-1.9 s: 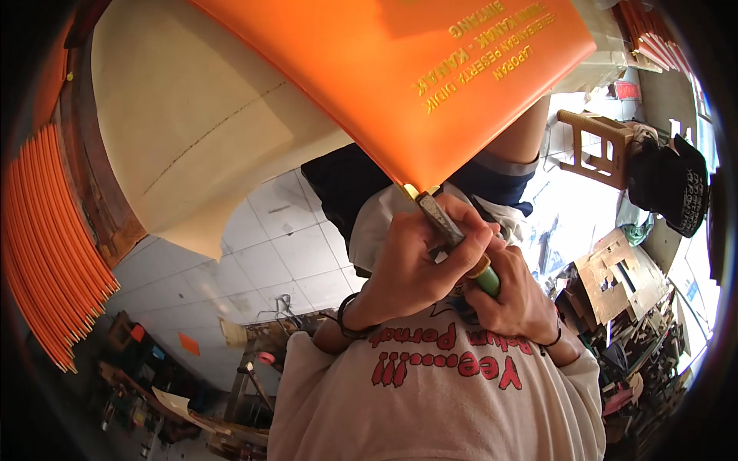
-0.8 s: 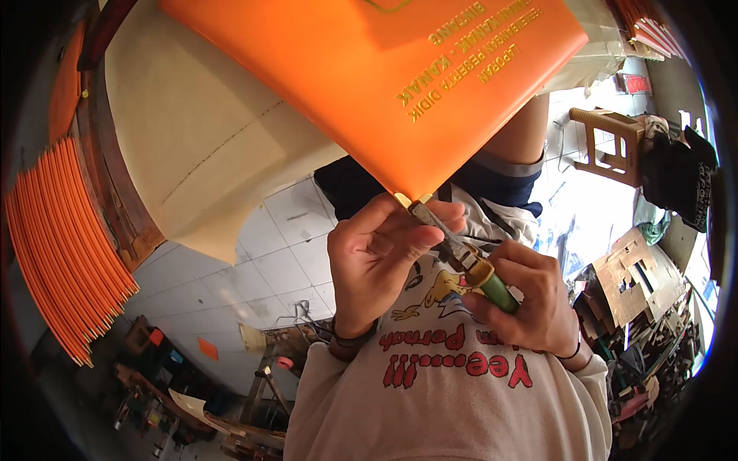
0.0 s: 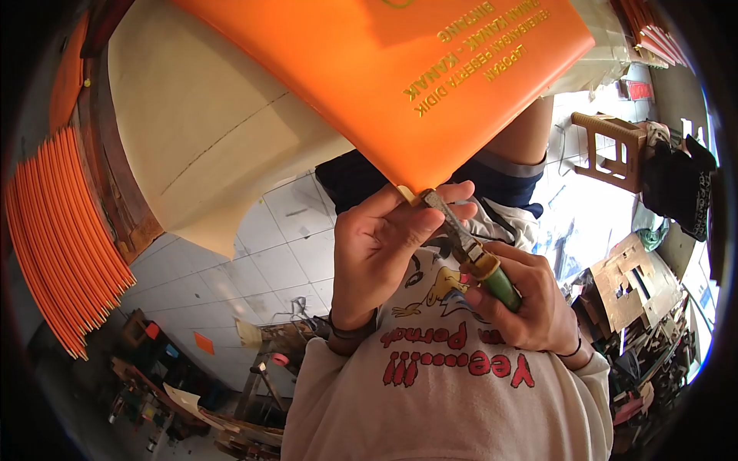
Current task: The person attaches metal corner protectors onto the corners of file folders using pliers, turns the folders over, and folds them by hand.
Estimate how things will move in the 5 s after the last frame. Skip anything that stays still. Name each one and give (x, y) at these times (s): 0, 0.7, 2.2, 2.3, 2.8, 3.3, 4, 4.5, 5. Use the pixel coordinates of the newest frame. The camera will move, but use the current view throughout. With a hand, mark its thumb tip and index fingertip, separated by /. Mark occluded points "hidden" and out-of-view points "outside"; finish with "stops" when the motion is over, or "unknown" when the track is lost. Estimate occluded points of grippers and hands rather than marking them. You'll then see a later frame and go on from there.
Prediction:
left hand: (432, 212)/(442, 172) (439, 209)/(448, 178) (436, 203)/(448, 167) (434, 203)/(447, 170) (434, 197)/(449, 179) (425, 208)/(442, 171) (433, 209)/(446, 178) (417, 217)/(436, 176) (417, 212)/(440, 184)
right hand: (471, 299)/(475, 282) (466, 302)/(470, 282) (476, 288)/(482, 277) (477, 287)/(484, 268) (464, 284)/(477, 270) (475, 291)/(484, 284) (457, 288)/(483, 293) (459, 295)/(462, 284) (455, 292)/(458, 282)

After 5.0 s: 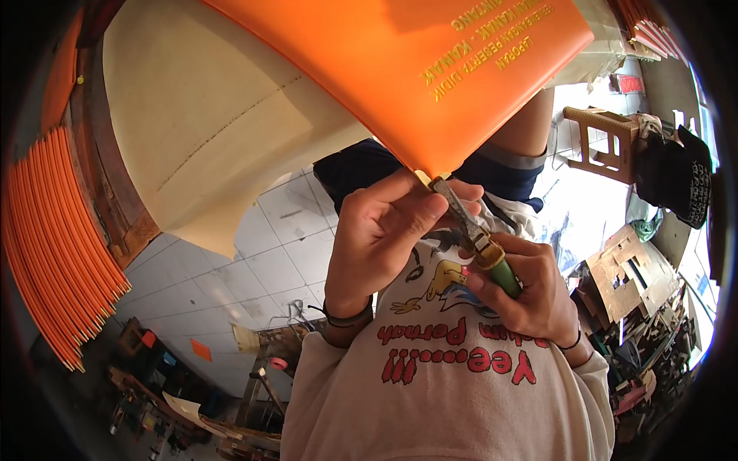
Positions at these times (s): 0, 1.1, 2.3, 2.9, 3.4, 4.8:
left hand: (437, 198)/(457, 169) (437, 189)/(453, 165) (458, 207)/(458, 165) (438, 202)/(451, 166) (445, 199)/(455, 164) (456, 201)/(458, 165)
right hand: (472, 281)/(473, 270) (469, 289)/(475, 268) (483, 291)/(473, 274) (480, 294)/(470, 277) (473, 284)/(467, 273) (493, 294)/(471, 270)

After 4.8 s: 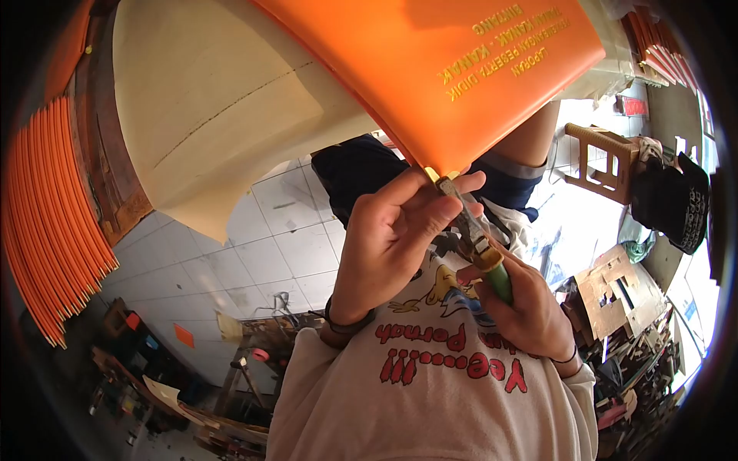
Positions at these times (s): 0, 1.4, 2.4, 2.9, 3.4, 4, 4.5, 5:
orange file folder with gold lettering: (438, 46) (442, 50) outside outside outside (354, 47) (300, 52) (346, 34)
green and yellow handled pliers: (483, 247) (485, 238) (617, 128) (609, 81) (599, 85) (577, 79) (570, 26) (585, 179)
gold metal corner protector: (437, 177) (432, 178) (437, 187) (448, 199) (453, 230) (471, 263) (515, 196) (557, 108)
left hand: (457, 201)/(461, 166) (457, 184)/(463, 161) (377, 83)/(388, 118) (376, 51)/(373, 82) (365, 106)/(364, 124) (366, 195)/(367, 188) (418, 190)/(411, 134) (511, 211)/(494, 125)
right hand: (485, 298)/(465, 272) (482, 277)/(483, 252) (588, 164)/(591, 161) (575, 110)/(592, 124) (566, 117)/(581, 129) (553, 122)/(566, 127) (557, 89)/(561, 89) (556, 215)/(572, 219)

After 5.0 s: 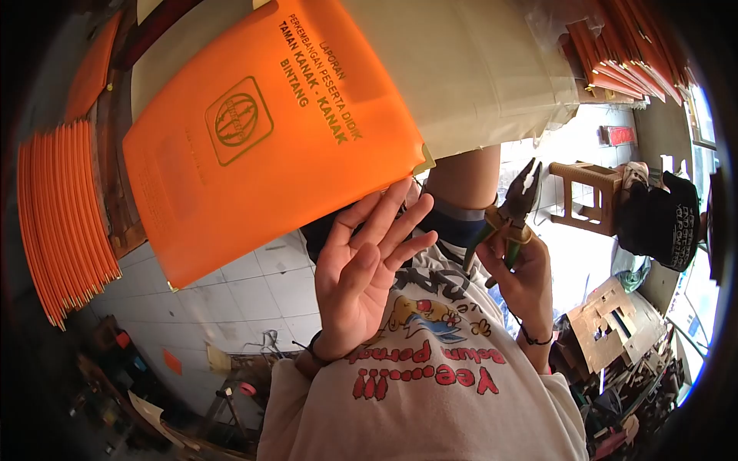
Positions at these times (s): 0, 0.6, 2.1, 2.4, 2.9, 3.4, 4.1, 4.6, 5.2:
orange file folder with gold lettering: (259, 138) (259, 125) (255, 118) stops
green and yellow handled pliers: (511, 217) (536, 213) (472, 224) (455, 221) (454, 219) (459, 225) (448, 219) stops
gold metal corner protector: (427, 161) (435, 152) (408, 129) (436, 149) (442, 150) (445, 154) (442, 152) (438, 147) (442, 152)
left hand: (367, 246)/(380, 183) (335, 194)/(388, 146) (351, 131)/(386, 114) (352, 134)/(389, 116) (358, 142)/(388, 114) (357, 147)/(384, 114) (357, 146)/(387, 119) (358, 142)/(386, 115) (358, 143)/(388, 122)
right hand: (481, 253)/(497, 255) (495, 237)/(513, 249) (459, 278)/(447, 248) (444, 278)/(430, 244) (444, 272)/(430, 243) (451, 269)/(438, 241) (433, 257)/(430, 239) (444, 274)/(421, 238) (440, 268)/(426, 233)

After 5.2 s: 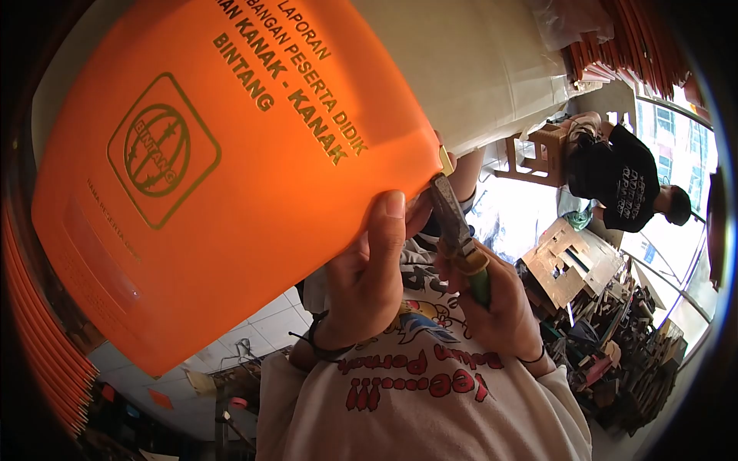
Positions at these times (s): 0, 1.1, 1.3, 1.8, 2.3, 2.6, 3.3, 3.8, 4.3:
gold metal corner protector: (446, 165) (435, 161) (433, 160) (434, 162) (433, 159) (430, 159) (431, 161) stops
left hand: (387, 191)/(404, 145) (385, 188)/(397, 137) (383, 190)/(397, 136) (387, 192)/(400, 133) (388, 191)/(402, 138) (386, 193)/(410, 142) (387, 186)/(397, 131) (385, 194)/(394, 135) (383, 196)/(405, 143)
right hand: (461, 291)/(443, 260) (444, 293)/(432, 260) (451, 301)/(435, 264) (458, 289)/(440, 259) (456, 286)/(439, 259) (461, 302)/(439, 225) (469, 307)/(440, 244) (471, 306)/(447, 232) (472, 300)/(453, 212)

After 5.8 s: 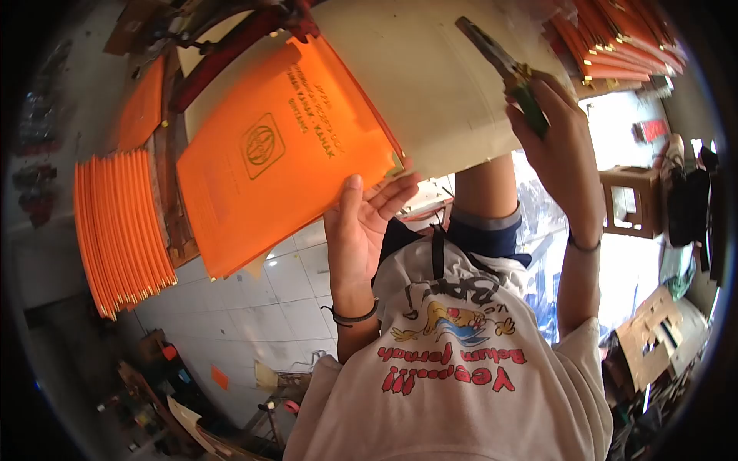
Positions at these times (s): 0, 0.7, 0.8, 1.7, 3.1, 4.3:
orange file folder with gold lettering: (277, 152) (256, 160) (254, 162) (244, 158) (243, 140) (222, 179)
green and yellow handled pliers: (515, 78) (424, 46) stops
gold metal corner protector: (400, 168) (390, 162) (392, 160) (395, 113) (379, 80) hidden
left hand: (350, 173)/(380, 152) (341, 174)/(369, 156) (345, 175)/(378, 160) (237, 272)/(217, 266) (191, 275)/(184, 279) (215, 278)/(199, 278)
right hand: (516, 109)/(518, 89) (404, 177)/(391, 144) (395, 175)/(387, 145) (396, 117)/(394, 96) (393, 99)/(388, 79) (400, 67)/(385, 64)

